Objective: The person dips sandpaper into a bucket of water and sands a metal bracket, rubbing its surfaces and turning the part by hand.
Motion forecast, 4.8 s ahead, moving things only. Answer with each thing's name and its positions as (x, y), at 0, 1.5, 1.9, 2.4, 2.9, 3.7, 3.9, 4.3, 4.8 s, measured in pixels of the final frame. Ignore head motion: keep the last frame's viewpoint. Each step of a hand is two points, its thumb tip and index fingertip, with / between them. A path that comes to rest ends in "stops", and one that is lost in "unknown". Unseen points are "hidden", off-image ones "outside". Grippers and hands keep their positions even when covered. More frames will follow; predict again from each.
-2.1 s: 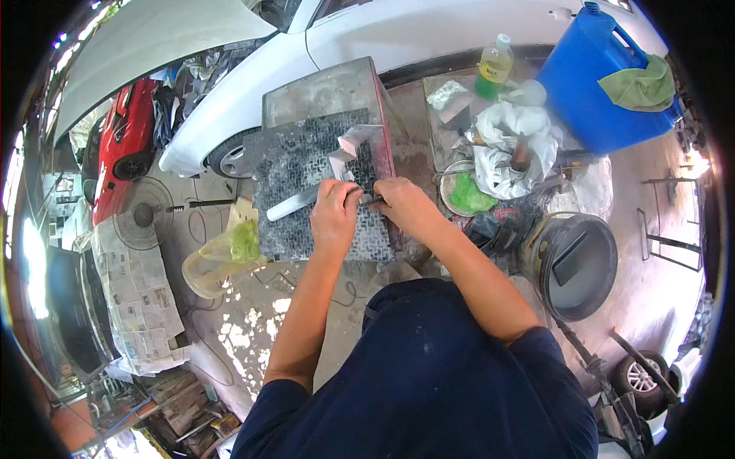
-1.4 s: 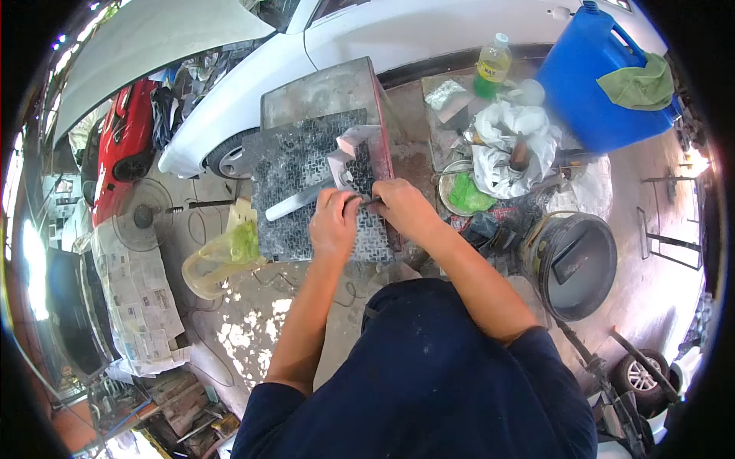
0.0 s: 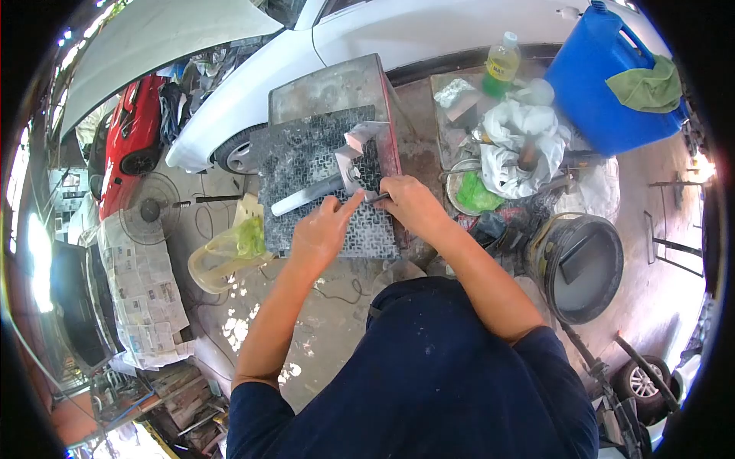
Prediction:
grey metal bracket with tube handle: (343, 178) (347, 171) (346, 170) (344, 174) (331, 182) (351, 177) (324, 187) stops
dark sandpaper piece: hidden hidden hidden hidden (345, 234) (376, 278) (376, 276) (359, 214) (353, 219)
left hand: (342, 219)/(360, 195) (333, 203)/(365, 196) (331, 207)/(362, 202) (343, 232)/(369, 199) (347, 243)/(344, 217) (336, 196)/(339, 174) (311, 206)/(311, 181) stops
right hand: (380, 204)/(390, 196) (380, 205)/(389, 196) (380, 205)/(389, 195) (381, 207)/(390, 194) (361, 250)/(372, 237) (374, 276)/(378, 266) (375, 272)/(382, 262) (355, 207)/(368, 204) (353, 211)/(356, 210)

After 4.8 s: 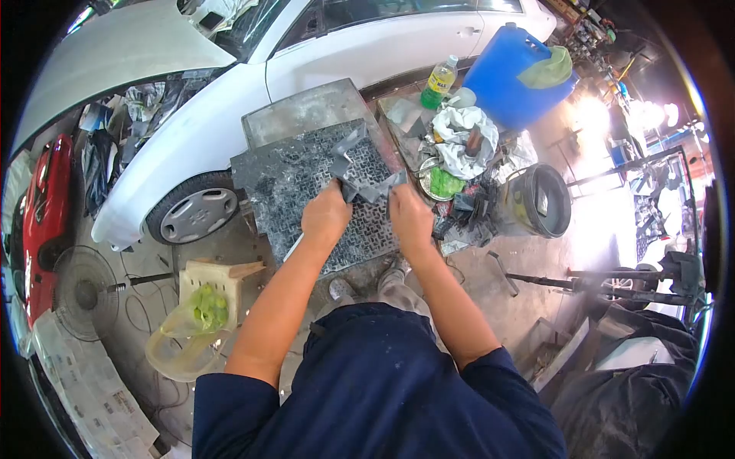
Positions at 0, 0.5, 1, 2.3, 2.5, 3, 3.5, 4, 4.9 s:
grey metal bracket with tube handle: (354, 186) (351, 185) (350, 184) (350, 183) (350, 182) (350, 184) (347, 181) (336, 179) (339, 182)
dark sandpaper piece: (395, 205) (388, 212) (382, 219) hidden hidden hidden (448, 253) (474, 257) (475, 248)
left hand: (346, 205)/(336, 187) (345, 204)/(333, 187) (345, 203)/(333, 186) (348, 203)/(333, 188) (347, 202)/(332, 185) (347, 202)/(333, 185) (347, 200)/(330, 181) (335, 198)/(315, 181) (466, 209)/(466, 204)
right hand: (396, 196)/(399, 194) (391, 196)/(397, 193) (385, 222)/(382, 186) (380, 232)/(386, 195) (381, 234)/(387, 196) (382, 233)/(383, 195) (446, 257)/(448, 246) (480, 247)/(477, 247) (477, 238)/(474, 235)

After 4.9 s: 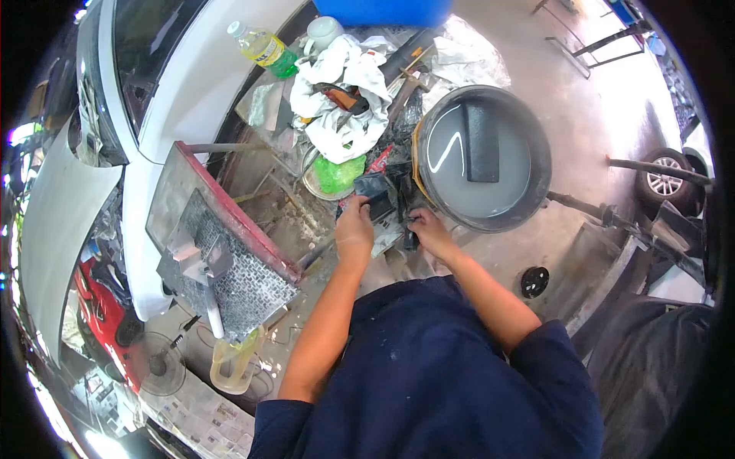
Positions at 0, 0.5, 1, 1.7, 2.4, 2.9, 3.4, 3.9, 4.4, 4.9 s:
grey metal bracket with tube handle: (204, 275) (204, 275) (204, 275) (204, 275) (199, 253) (190, 249) stops
dark sandpaper piece: (411, 238) (396, 215) (458, 205) (320, 226) (241, 240) (216, 258) (221, 259) (221, 254) (217, 259) (213, 250)
small black sanding block: (378, 205) (350, 216) hidden hidden hidden hidden hidden hidden hidden hidden
left hand: (364, 208)/(363, 199) (343, 227)/(343, 216) (424, 192)/(429, 179) (476, 191)/(478, 187) (207, 274)/(203, 260) (207, 263)/(207, 266) stops
right hand: (409, 225)/(409, 217) (392, 212)/(395, 192) (485, 217)/(466, 195) (483, 189)/(482, 174) (243, 248)/(248, 236) (218, 271)/(221, 243) (221, 273)/(221, 250) (221, 271)/(229, 246) (221, 280)/(226, 252) (217, 270)/(222, 243)

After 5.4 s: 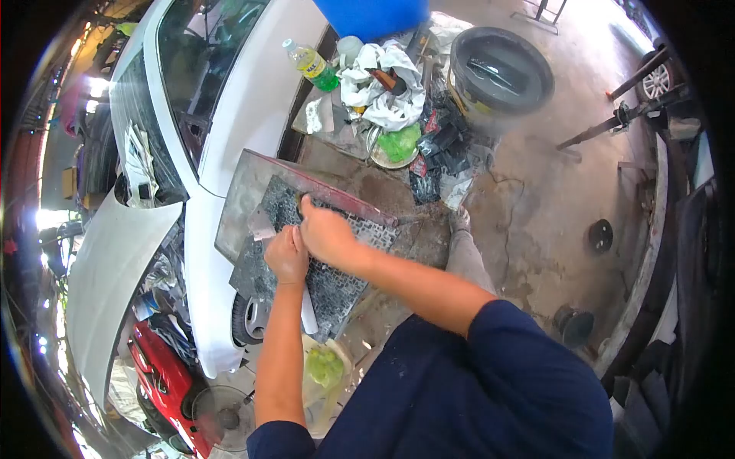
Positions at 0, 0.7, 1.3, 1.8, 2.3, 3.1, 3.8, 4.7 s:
grey metal bracket with tube handle: (276, 228) (272, 234) (274, 233) (274, 233) (279, 229) (278, 229) (277, 230) (284, 246)
dark sandpaper piece: (302, 205) (305, 228) (310, 230) (308, 240) (311, 235) (305, 231) (308, 239) (457, 196)
left hand: (296, 226)/(295, 237) (299, 228)/(297, 236) (294, 229)/(294, 236) (298, 229)/(296, 236) (293, 228)/(294, 237) (295, 225)/(295, 236) (295, 227)/(296, 235) (295, 265)/(278, 265)
right hand: (305, 224)/(307, 199) (309, 247)/(309, 223) (311, 245)/(303, 229) (312, 251)/(312, 230) (316, 242)/(320, 219) (310, 242)/(309, 215) (317, 244)/(321, 221) (467, 198)/(478, 202)

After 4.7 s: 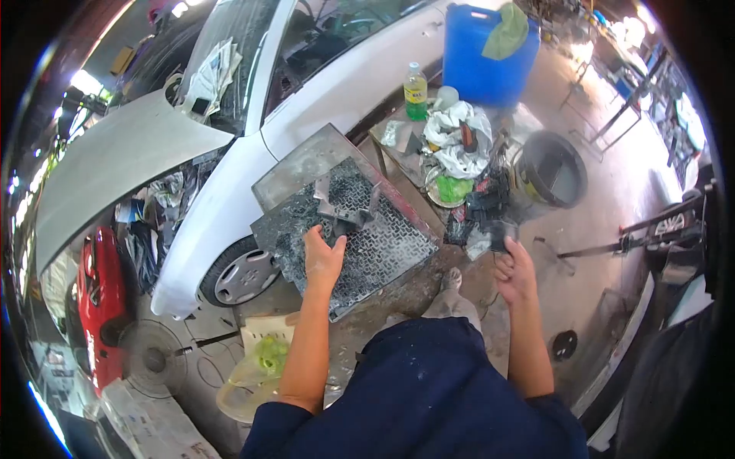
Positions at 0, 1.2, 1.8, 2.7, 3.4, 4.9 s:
grey metal bracket with tube handle: (339, 216) (355, 221) (362, 227) (361, 224) (360, 224) (340, 226)
dark sandpaper piece: (502, 236) (544, 164) (384, 244) (391, 240) (399, 241) (372, 225)
left hand: (341, 236)/(322, 229) (346, 231)/(338, 216) (340, 242)/(340, 230) stops
right hand: (509, 239)/(514, 246) (552, 170)/(550, 157) (399, 251)/(386, 238) (404, 243)/(390, 231) (415, 240)/(394, 236) (371, 256)/(378, 223)

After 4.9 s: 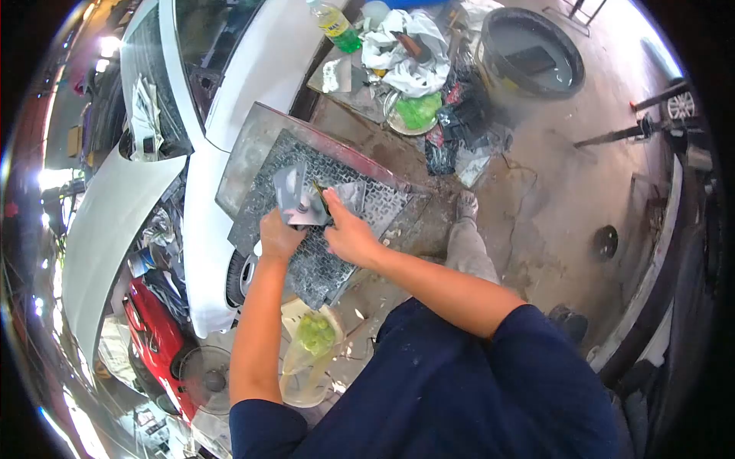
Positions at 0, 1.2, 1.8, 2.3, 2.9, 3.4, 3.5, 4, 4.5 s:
grey metal bracket with tube handle: (301, 207) (305, 200) (309, 200) (302, 194) (295, 190) (296, 192) (294, 190) (298, 192) (290, 191)
dark sandpaper piece: (323, 200) (345, 228) (351, 232) (322, 208) (322, 206) (324, 210) (322, 203) (324, 220) (325, 210)
right hand: (333, 235)/(330, 193) (368, 227)/(342, 219) (371, 227)/(349, 222) (345, 206)/(322, 195) (340, 209)/(321, 198) (337, 212)/(323, 199) (333, 206)/(319, 194) (340, 218)/(318, 210) (341, 211)/(320, 203)

